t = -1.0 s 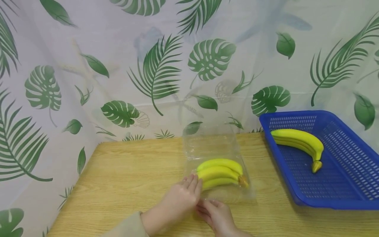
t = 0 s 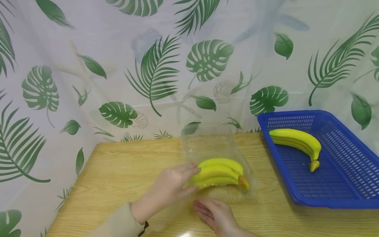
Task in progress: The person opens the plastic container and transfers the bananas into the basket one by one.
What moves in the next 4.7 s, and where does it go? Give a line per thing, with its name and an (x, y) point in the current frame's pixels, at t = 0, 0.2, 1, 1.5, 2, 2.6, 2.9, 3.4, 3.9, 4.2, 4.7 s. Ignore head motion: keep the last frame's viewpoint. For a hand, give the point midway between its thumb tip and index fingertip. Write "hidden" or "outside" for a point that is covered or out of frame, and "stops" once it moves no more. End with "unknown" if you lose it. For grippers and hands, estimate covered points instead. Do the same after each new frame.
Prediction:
left hand: (205, 173) (205, 169) (203, 149) (201, 140) (201, 133) stops
right hand: (203, 192) (203, 192) (204, 192) (204, 192) (204, 194) (206, 195) (214, 185) (231, 173) (248, 165) (254, 163) (254, 166)

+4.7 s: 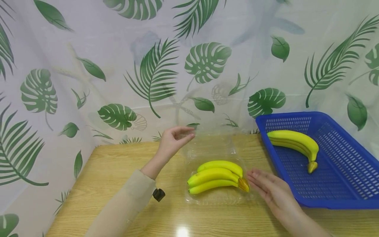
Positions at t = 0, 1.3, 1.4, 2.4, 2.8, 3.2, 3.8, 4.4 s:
right hand: (253, 167) (246, 174) (246, 175) (243, 171) (238, 171) (235, 170) (234, 170) (235, 159)

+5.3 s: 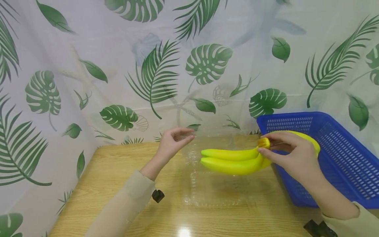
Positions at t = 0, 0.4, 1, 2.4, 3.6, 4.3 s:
bunch of yellow bananas: (235, 161) (251, 153) (285, 143) (314, 154) (304, 159) (301, 161)
left hand: (199, 133) (199, 133) (199, 135) (200, 150) (202, 175) (203, 184)
right hand: (262, 141) (279, 134) (317, 123) (339, 138) (326, 152) (322, 164)

